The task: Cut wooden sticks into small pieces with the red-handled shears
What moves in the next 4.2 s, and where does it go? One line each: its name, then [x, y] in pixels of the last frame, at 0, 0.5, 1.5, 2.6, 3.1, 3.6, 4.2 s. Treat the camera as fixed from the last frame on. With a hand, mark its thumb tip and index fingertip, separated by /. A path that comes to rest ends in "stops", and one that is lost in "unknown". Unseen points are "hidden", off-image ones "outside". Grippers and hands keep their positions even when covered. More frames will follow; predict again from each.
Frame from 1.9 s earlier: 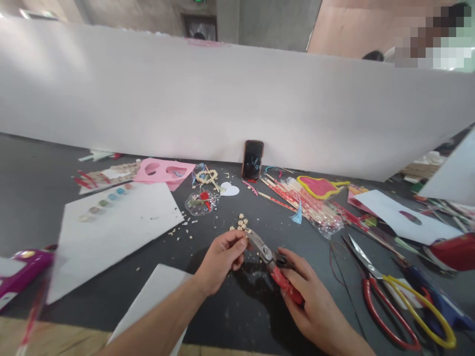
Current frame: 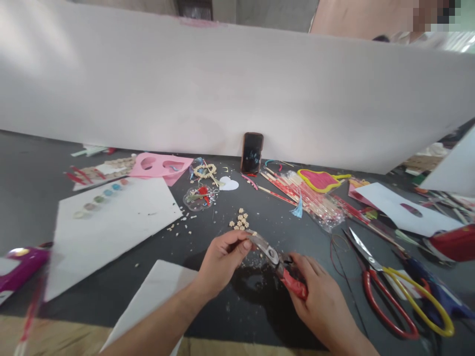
red-handled shears: [280, 266] [280, 260] [279, 260] [282, 261] [284, 259] [288, 257] [288, 259]
short wooden stick: [246, 237] [246, 236] [246, 241] [252, 241] [251, 243] [254, 241] [255, 243]
right hand: [293, 279]/[286, 255] [294, 275]/[285, 245] [297, 277]/[287, 251] [302, 274]/[288, 247] [303, 271]/[293, 246] [306, 269]/[292, 238] [304, 272]/[294, 249]

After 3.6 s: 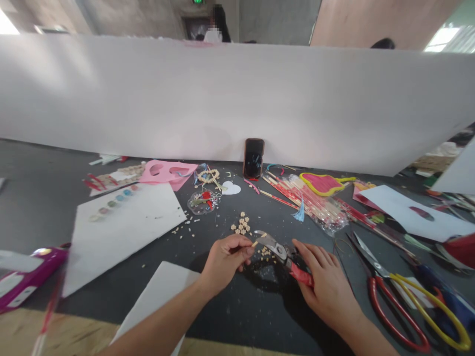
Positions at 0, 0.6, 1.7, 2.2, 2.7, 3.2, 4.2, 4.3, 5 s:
left hand: [254, 247]/[253, 251] [256, 248]/[254, 254] [255, 248]/[255, 253] [255, 248]/[254, 254] [256, 250]/[256, 252] [256, 249]/[258, 255] [256, 247]/[254, 250] [256, 247]/[255, 251] [259, 252]/[259, 259]
right hand: [306, 273]/[292, 242] [304, 276]/[293, 252] [302, 273]/[289, 244] [302, 274]/[289, 245] [305, 277]/[293, 251] [302, 275]/[290, 244] [304, 275]/[290, 244] [303, 275]/[290, 243] [304, 278]/[292, 257]

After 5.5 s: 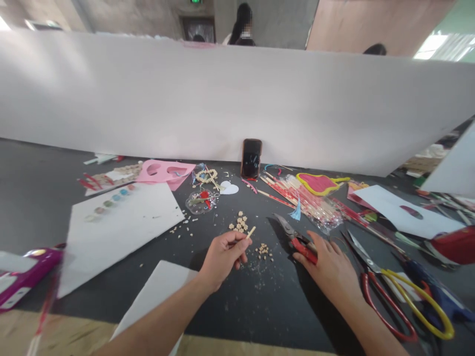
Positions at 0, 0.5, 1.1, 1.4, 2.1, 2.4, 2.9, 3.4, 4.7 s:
short wooden stick: [250, 233] [236, 220] [238, 217] [237, 216] [236, 223] [229, 220] [225, 216] [228, 219] [230, 221]
left hand: [250, 239]/[251, 244] [239, 225]/[242, 232] [239, 220]/[240, 227] [238, 219]/[240, 226] [238, 227]/[241, 233] [233, 225]/[236, 231] [228, 221]/[231, 228] [231, 224]/[234, 230] [233, 225]/[236, 231]
right hand: [298, 250]/[307, 233] [284, 220]/[278, 211] [254, 179]/[257, 177] [253, 180]/[256, 177] [270, 243]/[256, 246] [257, 236]/[253, 236] [261, 241]/[259, 245] [256, 256]/[253, 254] [267, 255]/[264, 261]

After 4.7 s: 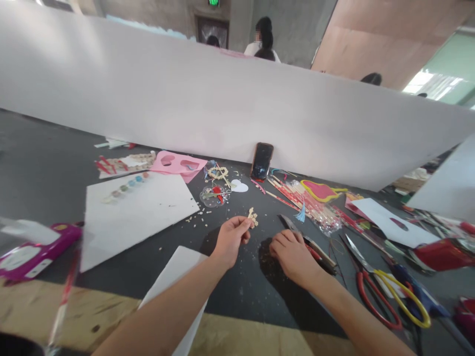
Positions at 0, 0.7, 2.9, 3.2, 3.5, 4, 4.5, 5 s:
short wooden stick: [249, 216] [250, 216] [250, 218] [251, 219] [253, 220] [255, 217] [257, 218] [263, 221]
left hand: [253, 219]/[254, 225] [253, 220]/[255, 226] [255, 224]/[253, 226] [256, 226]/[254, 229] [257, 228]/[255, 230] [258, 224]/[258, 228] [259, 224]/[259, 229] [263, 227]/[263, 232]

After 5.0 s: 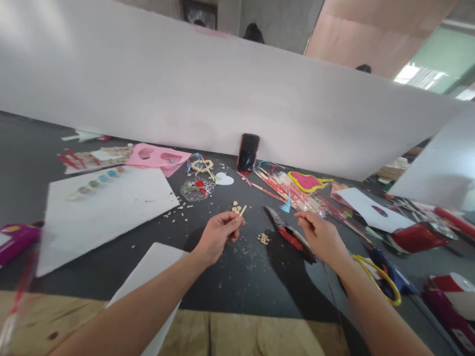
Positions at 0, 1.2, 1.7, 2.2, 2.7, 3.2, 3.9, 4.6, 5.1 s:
red-handled shears: [286, 231] [283, 229] [313, 208] [310, 212] [276, 236] [273, 237] [272, 239] stops
short wooden stick: [242, 212] [247, 219] [241, 212] [243, 214] [244, 214] [247, 220] [248, 220] [249, 224] [247, 225]
left hand: [242, 219]/[242, 224] [247, 224]/[247, 230] [243, 218]/[241, 223] [244, 219]/[242, 224] [245, 220]/[244, 221] [249, 226]/[248, 226] [247, 226]/[248, 227] [250, 228]/[249, 231] [251, 229]/[248, 233]
right hand: [301, 220]/[293, 217] [284, 235]/[285, 234] [316, 218]/[306, 213] [302, 229]/[300, 219] [286, 245]/[277, 240] [283, 247]/[276, 244] [281, 248]/[274, 238] [280, 249]/[273, 233] [281, 249]/[273, 230]

